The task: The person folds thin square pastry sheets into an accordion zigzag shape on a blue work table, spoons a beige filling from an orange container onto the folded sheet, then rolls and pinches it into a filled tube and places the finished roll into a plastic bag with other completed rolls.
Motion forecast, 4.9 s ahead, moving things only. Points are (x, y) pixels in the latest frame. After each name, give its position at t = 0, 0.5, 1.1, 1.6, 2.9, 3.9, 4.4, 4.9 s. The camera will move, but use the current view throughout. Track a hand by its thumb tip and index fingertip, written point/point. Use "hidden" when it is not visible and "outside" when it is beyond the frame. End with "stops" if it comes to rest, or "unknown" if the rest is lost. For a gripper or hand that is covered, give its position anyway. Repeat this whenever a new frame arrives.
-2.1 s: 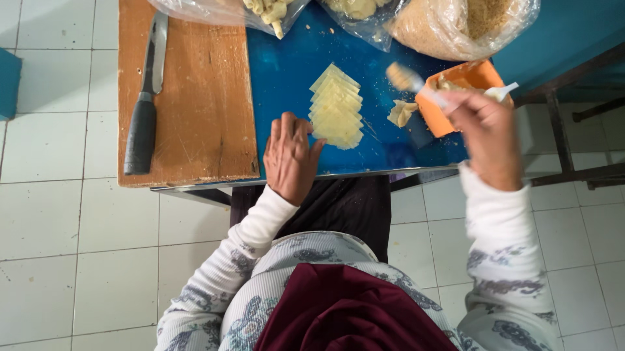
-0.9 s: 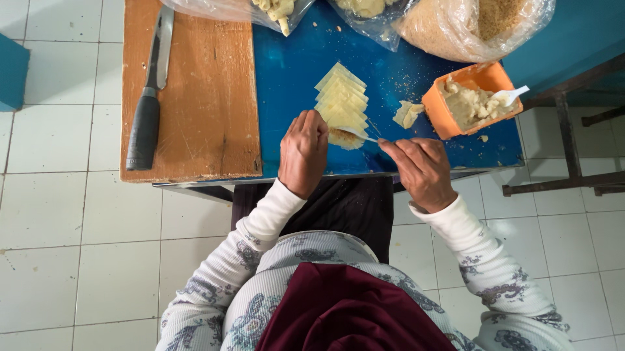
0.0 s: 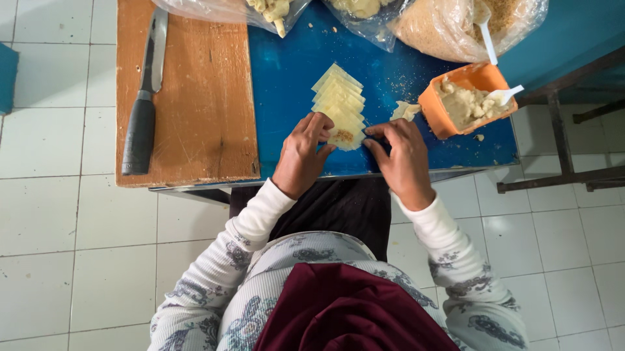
thin yellow pastry sheet: (346, 135) (345, 135) (345, 135) (343, 139) (340, 133) (341, 127) (338, 123) (331, 111)
left hand: (335, 149)/(329, 129) (336, 151)/(333, 126) (336, 151)/(333, 126) (338, 153)/(335, 129) (336, 131)/(331, 125) (338, 131)/(333, 119) (334, 128)/(331, 116) (331, 148)/(331, 126)
right hand: (365, 140)/(370, 131) (364, 133)/(369, 131) (363, 131)/(371, 132) (358, 145)/(352, 131) (344, 132)/(344, 124) (345, 128)/(347, 117) (349, 125)/(343, 113) (354, 112)/(331, 91)

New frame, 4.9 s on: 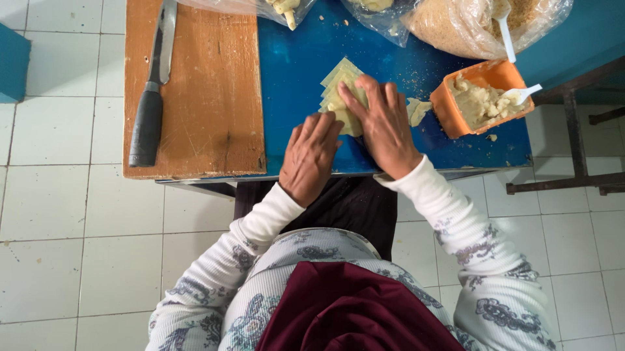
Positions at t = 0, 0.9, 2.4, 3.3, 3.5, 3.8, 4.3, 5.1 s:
white plastic spoon: (505, 34) hidden (520, 33) (388, 101) (367, 118) (362, 121) (456, 58) (498, 30)
left hand: (338, 143)/(339, 121) (345, 154)/(350, 126) (350, 157)/(354, 128) (327, 129)/(313, 120) (326, 128)/(315, 121) (324, 126)/(318, 122) (328, 121)/(326, 121) (331, 123)/(328, 112)

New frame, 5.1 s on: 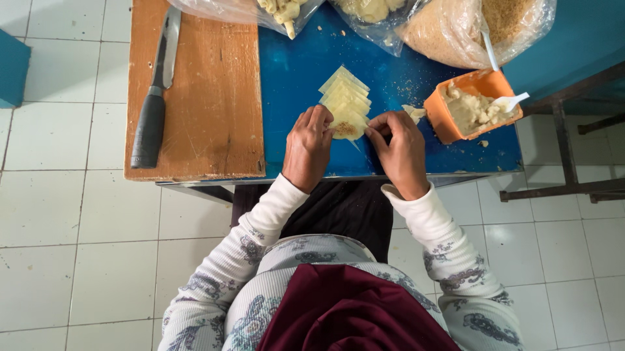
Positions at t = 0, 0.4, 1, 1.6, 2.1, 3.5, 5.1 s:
thin yellow pastry sheet: (347, 125) (346, 129) (345, 129) (346, 125) (345, 123) (337, 100) hidden
left hand: (330, 130)/(326, 121) (336, 129)/(333, 116) (346, 143)/(342, 125) (341, 125)/(339, 120) (342, 121)/(337, 116) (345, 150)/(344, 122) (346, 152)/(350, 126)
right hand: (368, 129)/(375, 124) (364, 136)/(361, 119) (359, 125)/(358, 120) (352, 128)/(353, 120) (348, 124)/(352, 116) (343, 105)/(336, 71) outside

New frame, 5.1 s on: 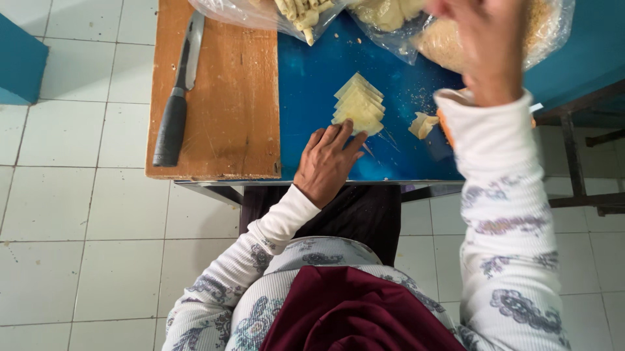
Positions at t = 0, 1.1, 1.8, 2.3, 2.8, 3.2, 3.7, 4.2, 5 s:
white plastic spoon: hidden (504, 42) (508, 54) stops
thin yellow pastry sheet: hidden hidden (383, 120) (392, 147) (393, 149) (385, 151) (385, 156) hidden hidden
right hand: outside/(441, 2) (515, 66)/(516, 51) (396, 123)/(398, 121) (462, 147)/(474, 132) (440, 150)/(449, 138) (394, 165)/(397, 150) (390, 170)/(399, 153) (508, 79)/(530, 62) (531, 76)/(531, 77)

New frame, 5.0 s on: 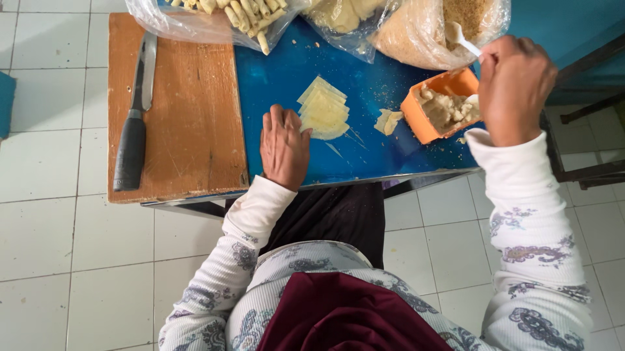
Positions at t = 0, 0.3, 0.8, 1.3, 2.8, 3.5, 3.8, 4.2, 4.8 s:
white plastic spoon: (467, 44) (463, 50) (458, 63) (349, 125) (516, 22) (462, 51) stops
left hand: (308, 134)/(297, 125) (307, 134)/(301, 121) (307, 132)/(294, 118) (310, 131)/(303, 126) (305, 133)/(302, 121) (307, 123)/(306, 127) (309, 126)/(307, 123) (319, 135)/(313, 119) (311, 120)/(313, 121)
right hand: (489, 62)/(489, 64) (484, 63)/(480, 57) (480, 81)/(475, 74) (377, 129)/(375, 124) (541, 50)/(534, 40) (347, 130)/(355, 126) (342, 130)/(342, 119) (340, 135)/(336, 126) (333, 116)/(335, 112)

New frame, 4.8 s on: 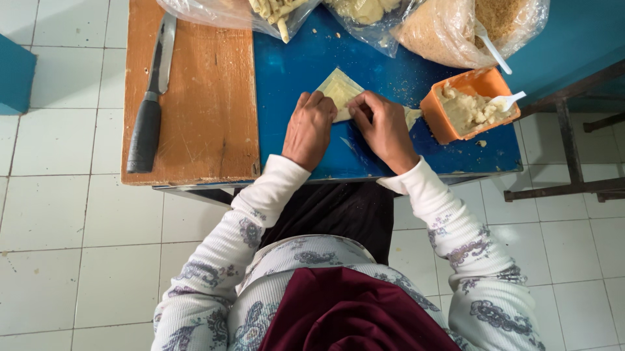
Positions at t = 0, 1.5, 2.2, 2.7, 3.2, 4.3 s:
right hand: (350, 109)/(353, 105) (366, 126)/(348, 114) (349, 119)/(345, 110) (343, 116)/(345, 110) stops

